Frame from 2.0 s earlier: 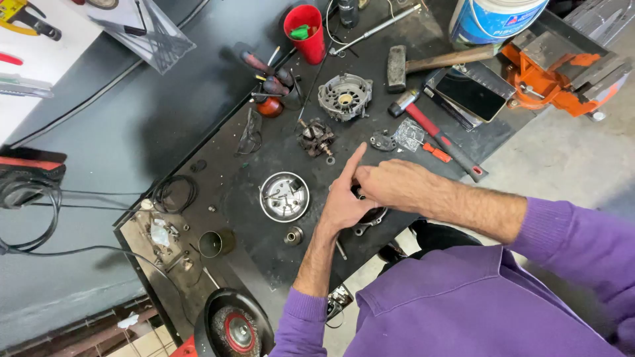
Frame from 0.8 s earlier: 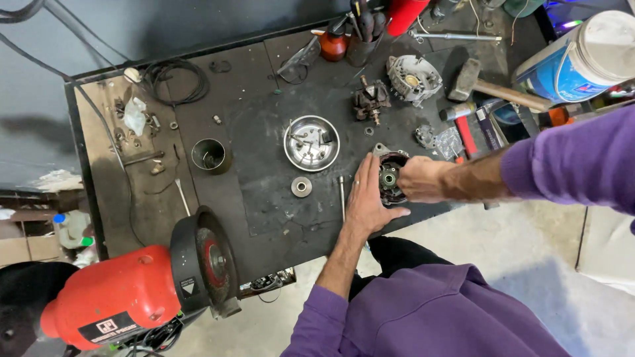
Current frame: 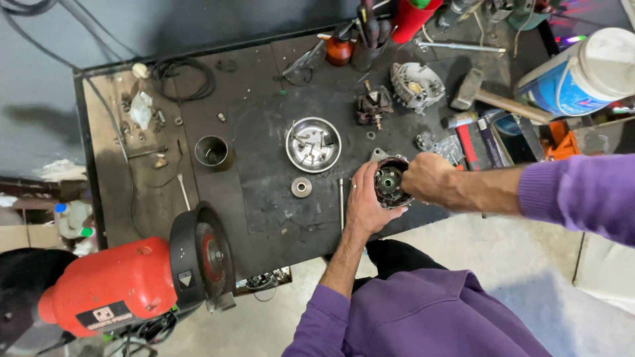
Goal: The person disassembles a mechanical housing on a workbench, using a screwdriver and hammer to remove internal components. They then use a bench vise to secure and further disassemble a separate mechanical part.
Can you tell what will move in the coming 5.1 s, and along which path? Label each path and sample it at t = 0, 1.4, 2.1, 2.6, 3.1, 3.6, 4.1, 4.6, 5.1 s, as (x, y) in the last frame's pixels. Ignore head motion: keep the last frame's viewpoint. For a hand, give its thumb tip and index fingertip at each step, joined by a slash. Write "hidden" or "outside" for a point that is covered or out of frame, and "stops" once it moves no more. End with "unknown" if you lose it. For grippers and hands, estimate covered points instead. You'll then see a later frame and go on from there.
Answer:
yellow-handled screwdriver: hidden (506, 186) (519, 178) (511, 182) (517, 183) (518, 184) (499, 182) (461, 228) (452, 234)
left hand: (403, 212)/(377, 164) (459, 208)/(457, 204) (474, 170)/(461, 173) (476, 171)/(461, 173) (339, 203)/(320, 208) (328, 214)/(322, 214) (331, 210)/(326, 209) (413, 213)/(411, 209) (402, 215)/(399, 212)
right hand: (418, 185)/(429, 190) (503, 189)/(496, 189) (512, 181)/(508, 182) (504, 187)/(501, 185) (510, 190)/(507, 187) (511, 193)/(505, 188) (494, 194)/(489, 184) (464, 239)/(454, 225) (451, 244)/(442, 228)

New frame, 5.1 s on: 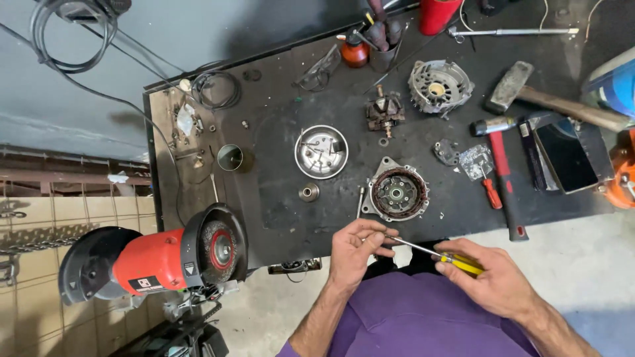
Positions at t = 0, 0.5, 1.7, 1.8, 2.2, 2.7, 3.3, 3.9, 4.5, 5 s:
yellow-handled screwdriver: (443, 258) (431, 245) (407, 207) hidden hidden hidden (422, 206) (417, 220) (417, 220) (411, 222)
small screw: (387, 235) (376, 226) hidden hidden hidden hidden hidden hidden hidden (352, 199)
left hand: (383, 235)/(385, 230) (372, 224)/(374, 217) (338, 218)/(336, 210) (341, 224)/(340, 215) (345, 228)/(345, 220) (349, 226)/(349, 219) (398, 208)/(386, 182) (365, 195)/(375, 192) (369, 199)/(375, 195) (348, 199)/(353, 195)
right hand: (439, 269)/(435, 250) (432, 260)/(433, 247) (415, 218)/(413, 211) (412, 215)/(409, 209) (407, 212)/(407, 207) (408, 211)/(408, 204) (433, 223)/(436, 214) (423, 234)/(421, 222) (416, 234)/(424, 222) (405, 231)/(416, 225)

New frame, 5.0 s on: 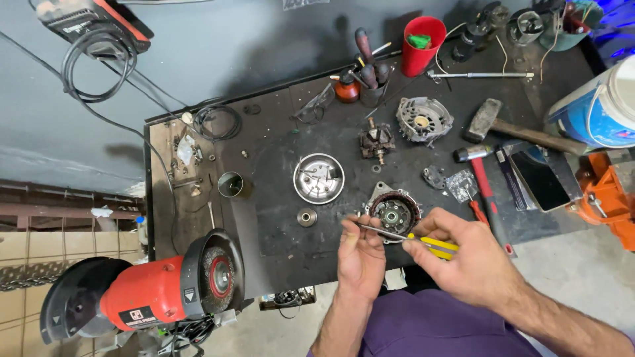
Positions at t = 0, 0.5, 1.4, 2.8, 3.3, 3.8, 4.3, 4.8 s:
yellow-handled screwdriver: (413, 239) (436, 214) hidden hidden hidden hidden (392, 205) (388, 205)
small screw: (352, 222) (384, 210) hidden hidden hidden hidden hidden hidden
left hand: (349, 222)/(353, 218) (388, 216)/(388, 209) (381, 219)/(385, 193) (384, 208)/(390, 195) (401, 208)/(401, 195) (400, 210)/(396, 202) (401, 202)/(381, 197) (393, 202)/(388, 198)
right hand: (407, 247)/(417, 242) (433, 224)/(442, 218) (382, 217)/(378, 192) (390, 216)/(409, 214) (523, 190)/(557, 164) (517, 191)/(548, 165) (517, 192)/(555, 160) (519, 204)/(551, 187)

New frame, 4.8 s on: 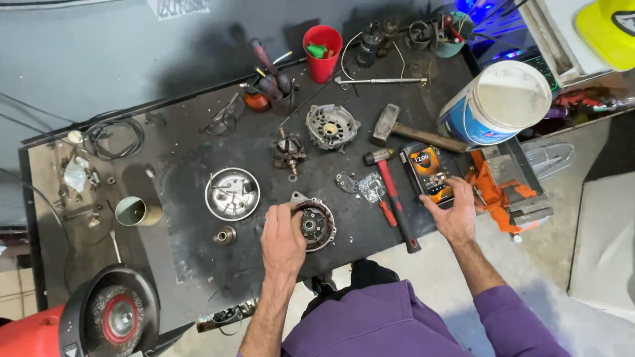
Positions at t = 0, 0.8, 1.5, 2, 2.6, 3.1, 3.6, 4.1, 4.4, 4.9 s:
left hand: (300, 212)/(296, 208) (302, 209)/(301, 206) (297, 219)/(290, 209) (301, 220)/(289, 206) (297, 220)/(291, 210) (295, 221)/(281, 194) (291, 226)/(252, 190) (292, 222)/(252, 191) (299, 225)/(258, 192) (294, 222)/(259, 192)
right hand: (420, 198)/(445, 181) (321, 224)/(309, 205) (286, 221)/(300, 218) (274, 219)/(294, 208) (282, 225)/(296, 220) (283, 217)/(300, 210) (289, 227)/(287, 215) (277, 220)/(294, 213) (284, 222)/(293, 212) (282, 219)/(297, 215)

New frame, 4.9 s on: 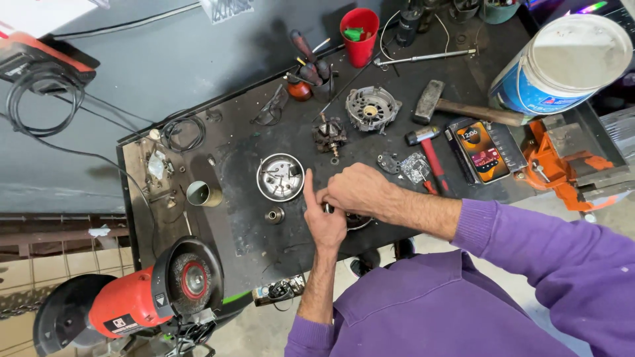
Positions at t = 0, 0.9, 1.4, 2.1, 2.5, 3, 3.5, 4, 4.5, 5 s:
round alternator housing with copper windings: (355, 215) (355, 215) (355, 215) (355, 215) (355, 215) (355, 215) (355, 215) (355, 215) (353, 204) (351, 203)
left hand: (339, 202)/(306, 173) (330, 190)/(337, 190) (328, 188)/(339, 192) (324, 183)/(336, 205) (325, 183)/(338, 205) (325, 182)/(338, 206) (328, 182)/(342, 204) (323, 179)/(340, 201) (335, 174)/(346, 200) (344, 171)/(340, 199)
right hand: (328, 196)/(341, 193) (495, 184)/(522, 155) (475, 186)/(498, 163) (473, 187)/(496, 160) (474, 187)/(492, 159) (475, 186)/(494, 152) (475, 187)/(493, 151) (389, 217)/(413, 157) (355, 235)/(355, 174) (347, 234)/(355, 173)

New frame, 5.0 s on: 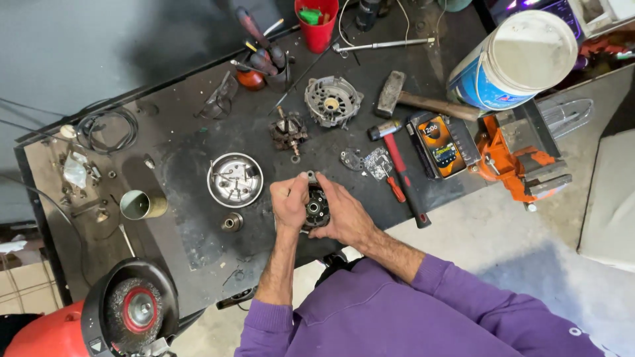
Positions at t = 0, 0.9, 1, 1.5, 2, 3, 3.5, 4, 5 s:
right hand: (312, 240)/(317, 174) (420, 179)/(445, 146) (420, 182)/(441, 152) (426, 183)/(451, 148) (430, 188)/(450, 159) (428, 165)/(451, 139) (433, 180)/(452, 163) (427, 176)/(445, 143) (411, 173)/(429, 138)

